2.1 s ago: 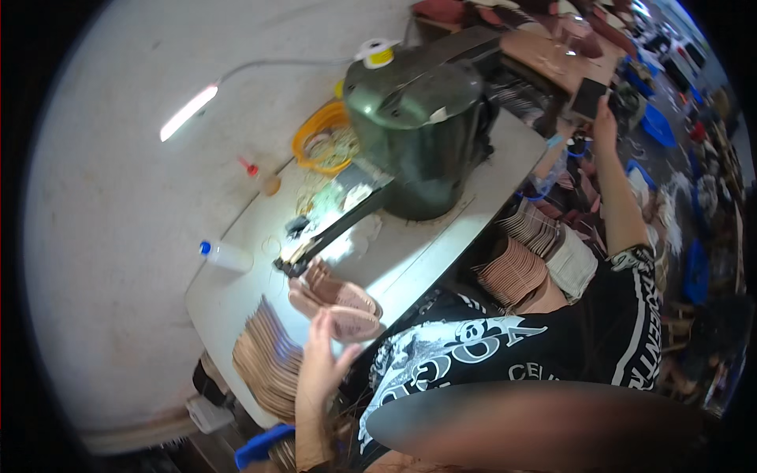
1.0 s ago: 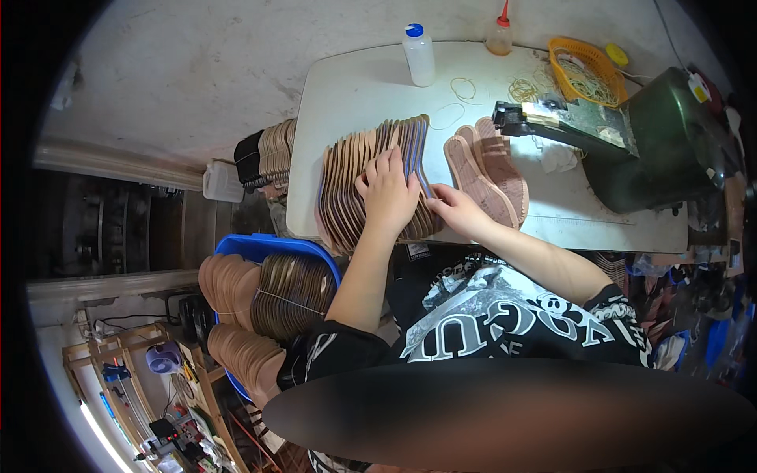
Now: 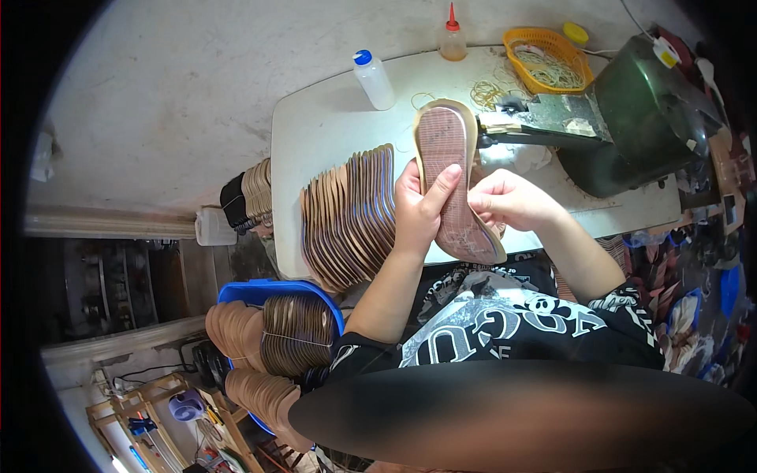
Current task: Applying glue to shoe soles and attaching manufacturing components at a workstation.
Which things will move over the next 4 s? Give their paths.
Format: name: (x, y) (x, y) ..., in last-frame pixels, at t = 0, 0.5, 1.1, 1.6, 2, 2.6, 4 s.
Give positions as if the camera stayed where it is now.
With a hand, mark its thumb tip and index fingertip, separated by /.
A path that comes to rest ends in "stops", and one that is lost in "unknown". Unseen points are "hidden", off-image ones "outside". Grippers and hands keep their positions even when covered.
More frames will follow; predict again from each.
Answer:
pink insole with tan edging: (451, 183) (449, 154) (486, 135) (477, 127) (471, 122) (449, 148) (483, 114)
left hand: (454, 169)/(453, 159) (443, 117)/(437, 110) (480, 96)/(465, 101) (490, 113)/(485, 81) (480, 122)/(472, 111) (472, 122)/(458, 134) (472, 84)/(448, 70)
right hand: (473, 197)/(466, 215) (480, 202)/(470, 203) (509, 175)/(492, 170) (491, 147)/(471, 149) (496, 133)/(471, 140) (497, 121)/(474, 132) (495, 149)/(476, 168)

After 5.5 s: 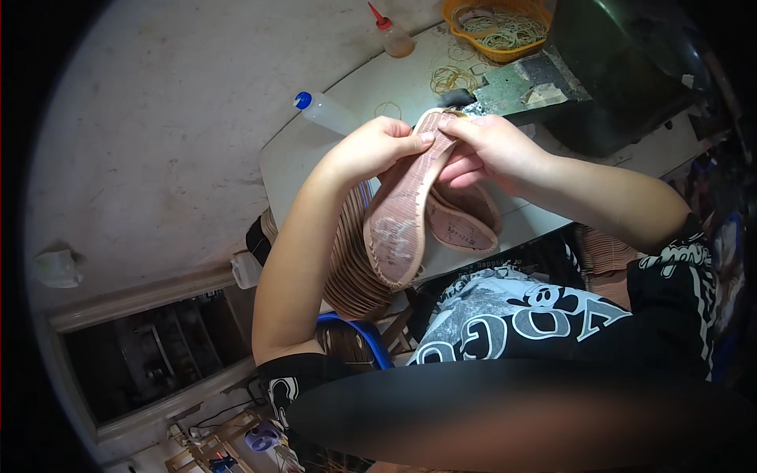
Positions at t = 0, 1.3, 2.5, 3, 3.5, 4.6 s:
pink insole with tan edging: (410, 193) (455, 146) (432, 207) (442, 200) (445, 138) (416, 216)
left hand: (433, 137)/(420, 159) (420, 98)/(404, 132) (416, 199)/(426, 192) (408, 157)/(421, 157) (412, 85)/(411, 110) (366, 234)/(357, 225)
right hand: (445, 123)/(432, 141) (477, 148)/(464, 158) (446, 206)/(453, 195) (467, 241)/(454, 226) (461, 148)/(451, 154) (421, 251)/(426, 247)

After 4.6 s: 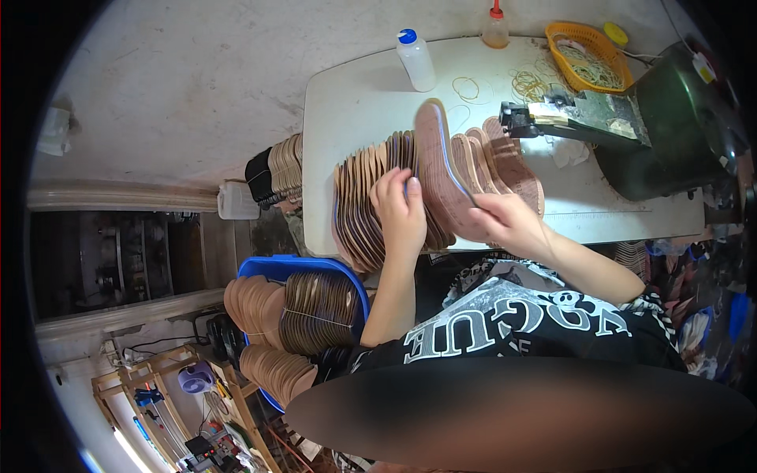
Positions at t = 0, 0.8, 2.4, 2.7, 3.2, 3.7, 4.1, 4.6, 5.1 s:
pink insole with tan edging: (446, 175) (510, 167) (515, 112) (506, 112) (497, 148) (534, 157) (534, 141) (531, 111) (524, 105)
left hand: (418, 183)/(409, 172) (527, 159)/(507, 134) (519, 109)/(502, 91) (521, 104)/(496, 103) (523, 106)/(502, 124) (534, 123)/(513, 140) (521, 97)/(506, 117) (523, 102)/(536, 81) (526, 102)/(508, 88)
right hand: (475, 214)/(476, 215) (522, 183)/(520, 198) (538, 124)/(514, 129) (544, 116)/(517, 118) (544, 114)/(524, 118) (553, 127)/(538, 137) (545, 198)/(531, 207) (545, 131)/(530, 137) (549, 122)/(524, 125)

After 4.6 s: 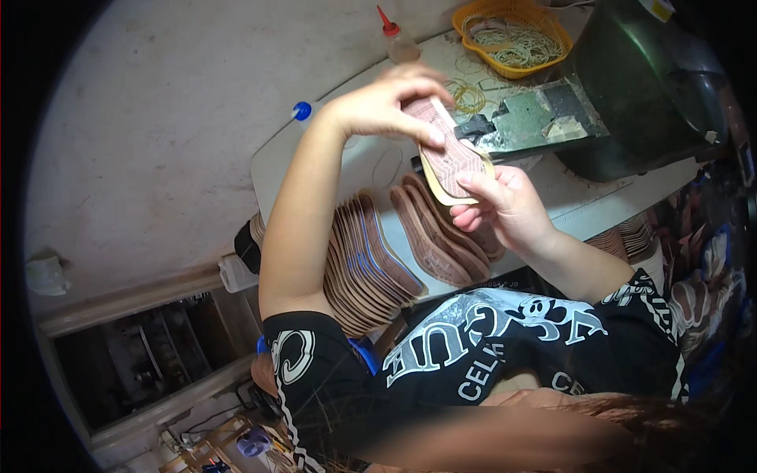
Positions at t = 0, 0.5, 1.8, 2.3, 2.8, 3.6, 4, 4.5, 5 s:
pink insole with tan edging: (447, 151) (436, 150) (423, 218) (476, 184) (416, 231) hidden hidden (420, 260) (420, 260)
pink insole with tan edging: hidden hidden hidden hidden (392, 259) (402, 253) (383, 298) (424, 256) (449, 178)
left hand: (436, 144)/(448, 104) (437, 145)/(415, 132) (437, 149)/(439, 171) (438, 124)/(416, 165) (342, 206)/(355, 205) (383, 256)/(371, 245) (362, 262)/(371, 239) (433, 247)/(418, 225) (431, 123)/(408, 125)
right hand: (466, 176)/(453, 186) (466, 165)/(442, 174) (464, 149)/(447, 161) (511, 206)/(498, 207) (447, 271)/(446, 242) (413, 248)/(391, 198) (431, 324)/(400, 266) (448, 273)/(453, 267) (483, 215)/(467, 208)

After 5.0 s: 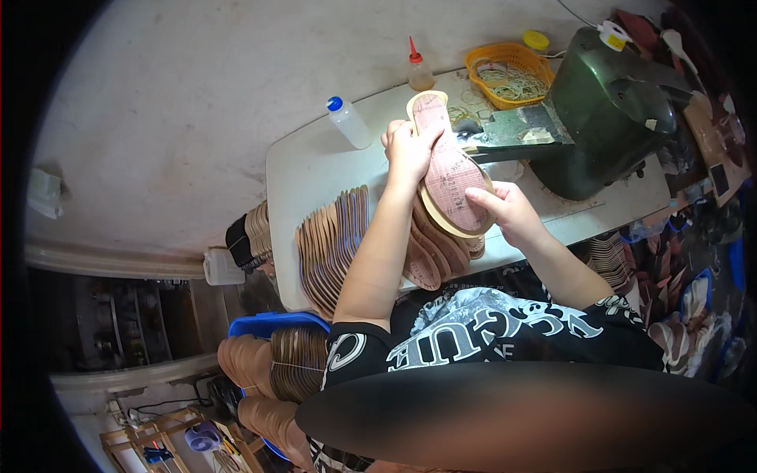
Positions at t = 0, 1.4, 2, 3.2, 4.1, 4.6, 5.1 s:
pink insole with tan edging: (448, 168) (424, 152) (457, 197) (433, 148) (439, 145) (407, 180) (437, 203)
left hand: (439, 129)/(421, 130) (435, 143)/(422, 145) (453, 149)/(441, 181) (419, 109)/(390, 129) (438, 143)/(426, 143) (438, 155)/(425, 167) (446, 162)/(444, 181)
right hand: (472, 193)/(460, 191) (458, 152)/(438, 157) (463, 186)/(452, 188) (447, 168)/(435, 181) (463, 156)/(445, 164) (467, 146)/(451, 159) (466, 149)/(455, 164)

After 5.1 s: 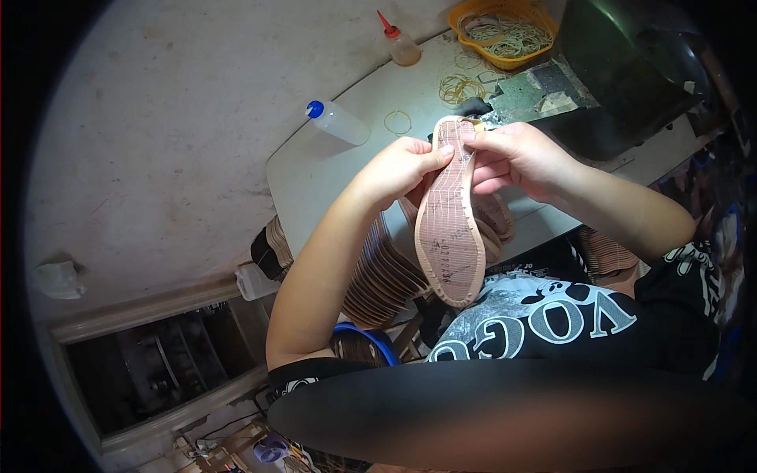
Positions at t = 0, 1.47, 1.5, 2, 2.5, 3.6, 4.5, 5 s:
pink insole with tan edging: (450, 207) (491, 232) (495, 233) (505, 234) (502, 217) (495, 232) (465, 266) (484, 269)
left hand: (451, 153)/(454, 173) (475, 216)/(475, 175) (482, 226)/(478, 177) (520, 249)/(511, 192) (517, 232)/(501, 182) (505, 254)/(500, 212) (495, 269)/(514, 259) (498, 273)/(497, 241)
right hand: (471, 136)/(461, 154) (494, 209)/(503, 190) (498, 206)/(503, 187) (539, 211)/(528, 189) (523, 183)/(522, 178) (511, 202)/(514, 194) (524, 237)/(512, 232) (519, 245)/(509, 240)

